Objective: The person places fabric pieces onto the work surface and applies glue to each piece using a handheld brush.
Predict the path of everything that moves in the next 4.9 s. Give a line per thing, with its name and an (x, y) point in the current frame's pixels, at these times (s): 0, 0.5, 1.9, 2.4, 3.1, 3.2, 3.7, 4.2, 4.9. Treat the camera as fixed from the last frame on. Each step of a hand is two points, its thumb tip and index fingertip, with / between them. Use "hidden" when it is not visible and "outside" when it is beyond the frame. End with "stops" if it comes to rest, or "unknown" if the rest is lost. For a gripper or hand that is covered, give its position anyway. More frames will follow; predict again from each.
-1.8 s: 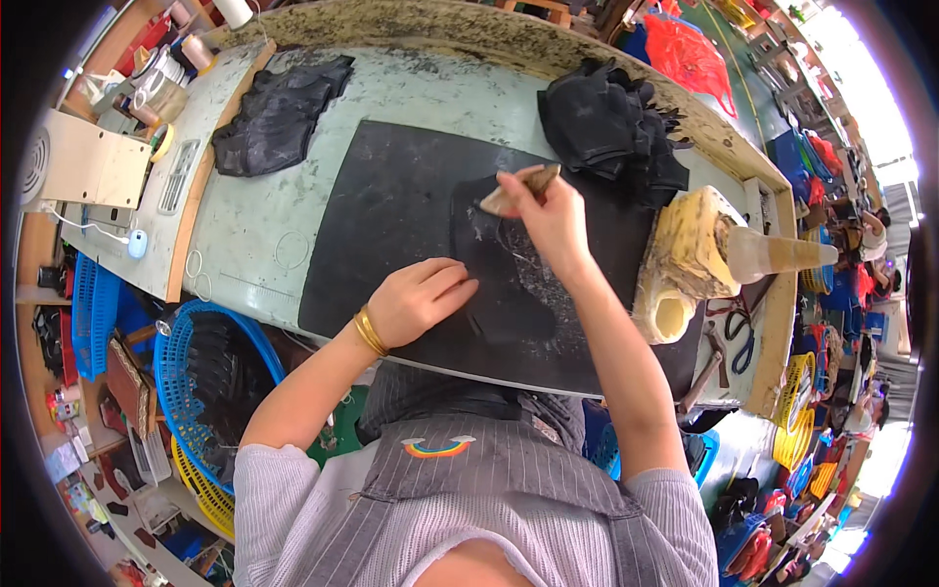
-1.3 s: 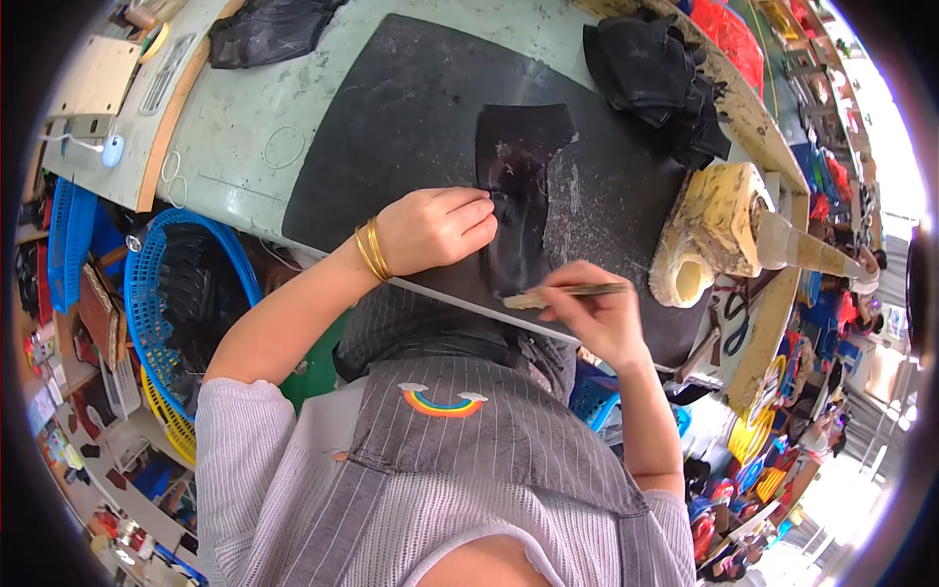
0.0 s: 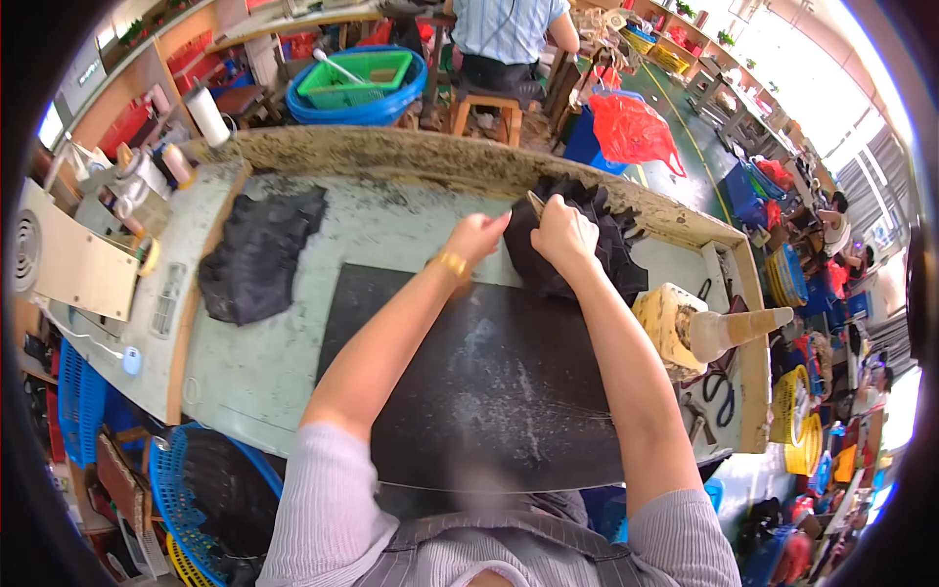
wooden glue brush: (537, 205) (596, 245) (609, 394) (497, 351) (522, 410) (530, 436) (480, 374) (495, 413) (676, 395)
black fabric piece: hidden (548, 237) (459, 400) (459, 403) (456, 397) (456, 398) (467, 402) (465, 405) (479, 419)
left hand: (510, 215)/(502, 233) (535, 208)/(520, 218) (452, 390)/(438, 353) (456, 410)/(435, 373) (444, 399)/(411, 365) (433, 389)/(420, 375) (427, 388)/(431, 388) (434, 385)/(437, 387) (427, 406)/(442, 400)
right hand: (540, 232)/(554, 221) (579, 234)/(578, 226) (614, 375)/(602, 374) (482, 341)/(486, 346) (507, 415)/(506, 410) (516, 443)/(517, 438) (463, 376)/(467, 377) (478, 421)/(483, 420) (676, 377)/(669, 375)

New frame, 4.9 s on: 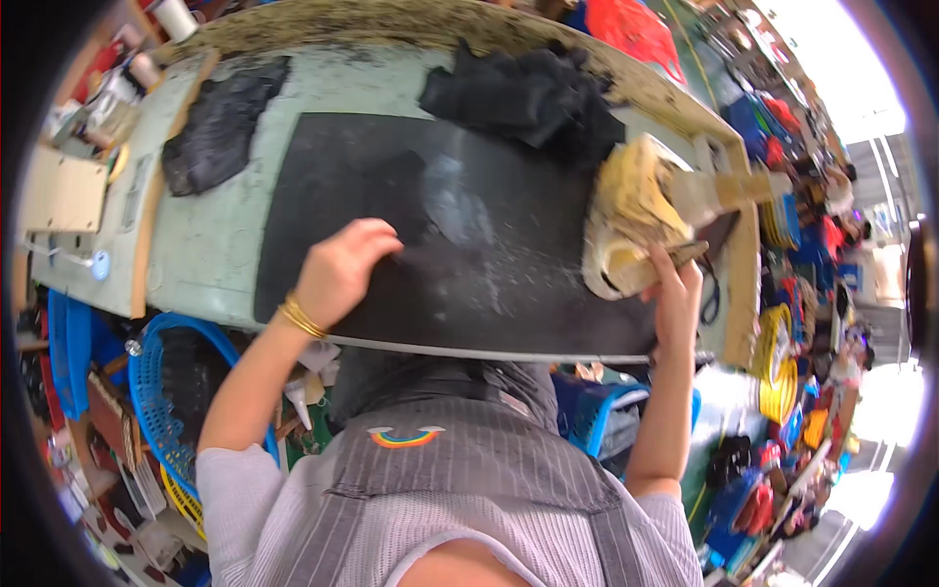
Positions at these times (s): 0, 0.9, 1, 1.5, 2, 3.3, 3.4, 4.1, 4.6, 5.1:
wooden glue brush: (657, 266) (524, 251) (480, 198) (533, 132) (478, 81) (668, 281) (656, 281) (443, 193) (445, 198) (477, 281)
black fabric piece: (433, 271) (419, 245) (411, 247) (250, 147) (198, 172) stops
black fabric piece: hidden hidden hidden hidden (452, 100) (403, 273) (420, 264) (405, 246) stops
left hand: (375, 253)/(390, 246) (389, 279)/(393, 267) (370, 277)/(375, 267) (219, 191)/(211, 190) (449, 113)/(452, 124) (377, 264)/(392, 247) (396, 237)/(410, 224) (383, 206)/(354, 178) (390, 251)/(353, 203) (377, 228)/(366, 216)
right hand: (657, 244)/(649, 243) (520, 238)/(514, 235) (467, 186)/(468, 187) (519, 119)/(522, 118) (487, 116)/(495, 85) (672, 268)/(667, 267) (654, 266)/(650, 267) (428, 176)/(434, 185) (432, 181)/(439, 193) (459, 280)/(470, 280)

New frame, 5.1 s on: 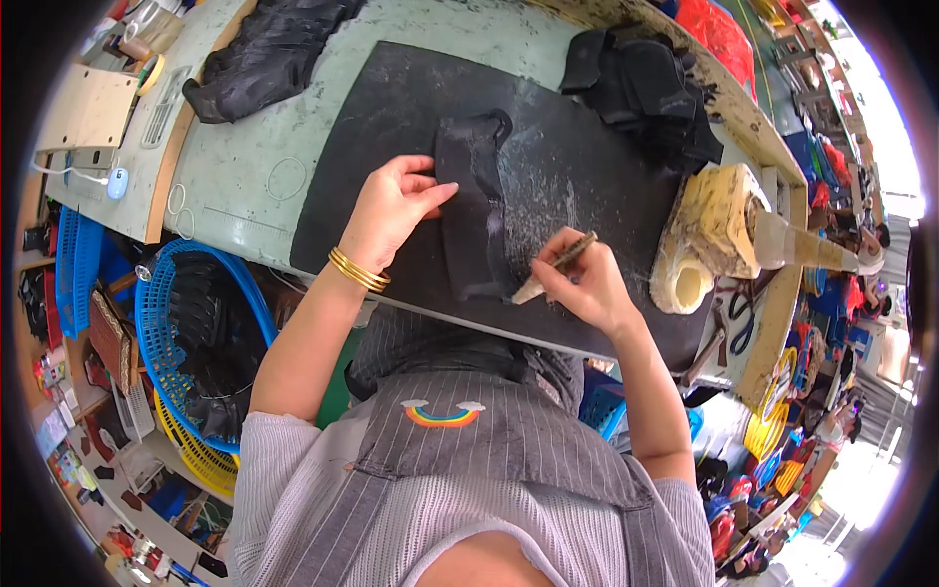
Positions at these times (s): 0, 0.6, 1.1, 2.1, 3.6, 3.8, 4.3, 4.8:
wooden glue brush: (555, 267) (485, 200) (641, 273) (520, 273) (555, 140) (658, 139) (599, 55) (741, 338)
black fabric piece: (475, 207) (475, 210) (494, 185) (497, 250) (478, 234) (404, 137) (251, 97) (251, 97)
left hand: (453, 185)/(439, 168) (437, 177)/(446, 184) (468, 174)/(464, 162) (450, 261)/(461, 250) (426, 260)/(430, 252) (385, 177)/(378, 169) (390, 88)/(386, 79) (515, 221)/(535, 205)
right hand: (536, 263)/(545, 264) (467, 211)/(476, 198) (640, 267)/(635, 266) (498, 278)/(507, 267) (545, 127)/(549, 131) (652, 115)/(649, 116) (591, 72)/(599, 73) (739, 331)/(743, 321)

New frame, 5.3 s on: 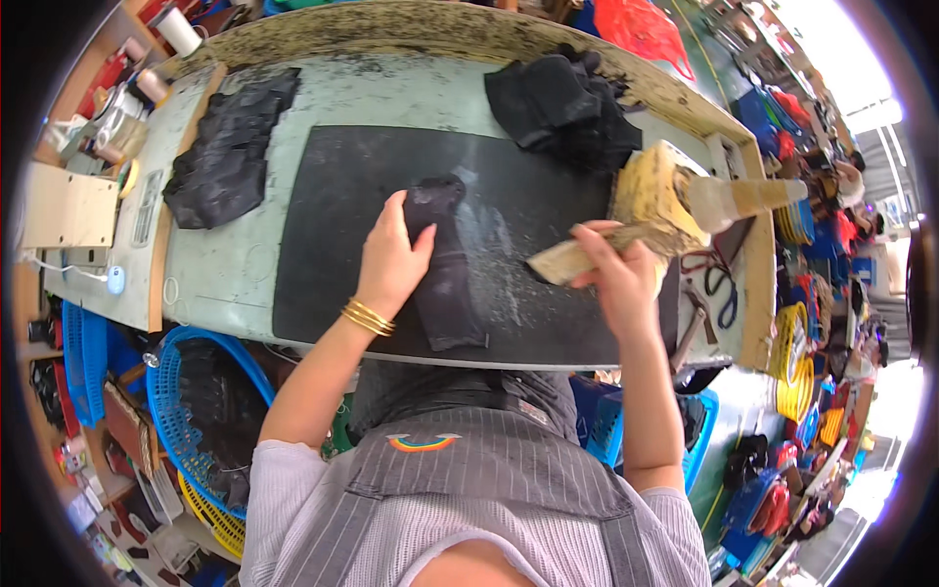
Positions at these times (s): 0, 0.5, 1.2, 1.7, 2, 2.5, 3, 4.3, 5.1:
wooden glue brush: (590, 254) (487, 204) (498, 284) (448, 191) (471, 244) (486, 319) (673, 263) (466, 149) (548, 82)
black fabric piece: (443, 264) (442, 267) (437, 257) (443, 271) (447, 265) (445, 258) (439, 228) (392, 229) (214, 202)
left hand: (429, 226)/(402, 192) (432, 274)/(402, 217) (420, 252)/(391, 217) (403, 239)/(409, 241) (405, 232)/(410, 238) (418, 239)/(411, 231) (386, 224)/(393, 219) (350, 264)/(348, 257) (497, 91)/(488, 92)
right hand: (588, 231)/(580, 229) (471, 191)/(481, 196) (486, 293)/(488, 290) (434, 186)/(437, 187) (461, 255)/(459, 249) (470, 323)/(472, 319) (668, 249)/(663, 250) (451, 139)/(455, 142) (559, 107)/(570, 92)

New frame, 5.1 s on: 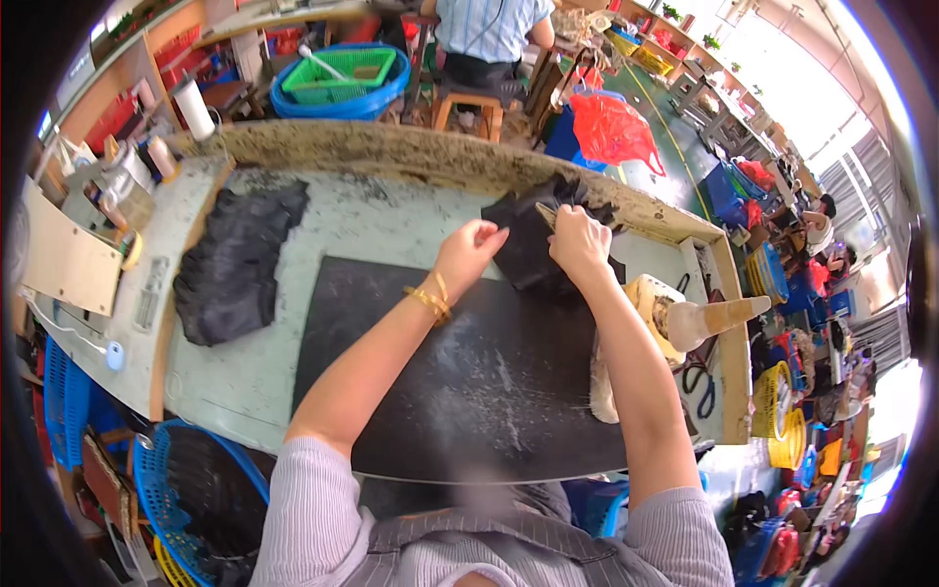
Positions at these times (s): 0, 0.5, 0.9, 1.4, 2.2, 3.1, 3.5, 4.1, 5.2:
wooden glue brush: (547, 216) (577, 242) (575, 243) (612, 454) (659, 404) (481, 334) (497, 339) (618, 427) (578, 432)
black fabric piece: hidden (534, 244) (463, 212) (459, 428) (444, 391) (436, 391) (433, 386) (436, 394) (436, 394)
left hand: (503, 231)/(493, 228) (533, 188)/(534, 204) (438, 176)/(463, 174) (413, 410)/(412, 375) (426, 384)/(413, 344) (426, 389)/(410, 352) (420, 375)/(386, 339) unknown
right hand: (557, 241)/(567, 225) (548, 236)/(539, 216) (560, 189)/(543, 209) (569, 446)/(577, 427) (658, 391)/(653, 393) (468, 329)/(474, 332) (485, 326)/(486, 327) (612, 417)/(607, 411) (569, 432)/(565, 424)

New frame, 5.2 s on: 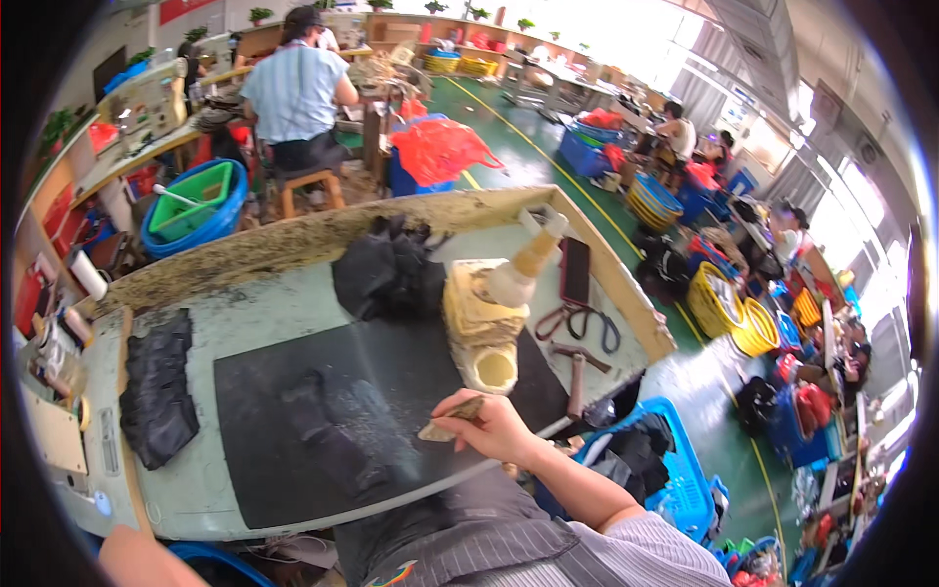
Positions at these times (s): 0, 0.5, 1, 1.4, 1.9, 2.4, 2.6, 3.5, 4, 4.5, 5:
wooden glue brush: (452, 418) (500, 402) (522, 355) (361, 385) (381, 425) (328, 373) (331, 423) (439, 423) (480, 368) (346, 431) (361, 382)
right hand: (443, 421)/(437, 416) (493, 408)/(492, 395) (516, 351)/(514, 356) (354, 384)/(358, 389) (369, 435)/(379, 439) (315, 379)/(318, 380) (326, 427)/(324, 423) (429, 415)/(429, 423) (465, 346)/(460, 352) (335, 434)/(344, 430) (345, 387)/(349, 384)

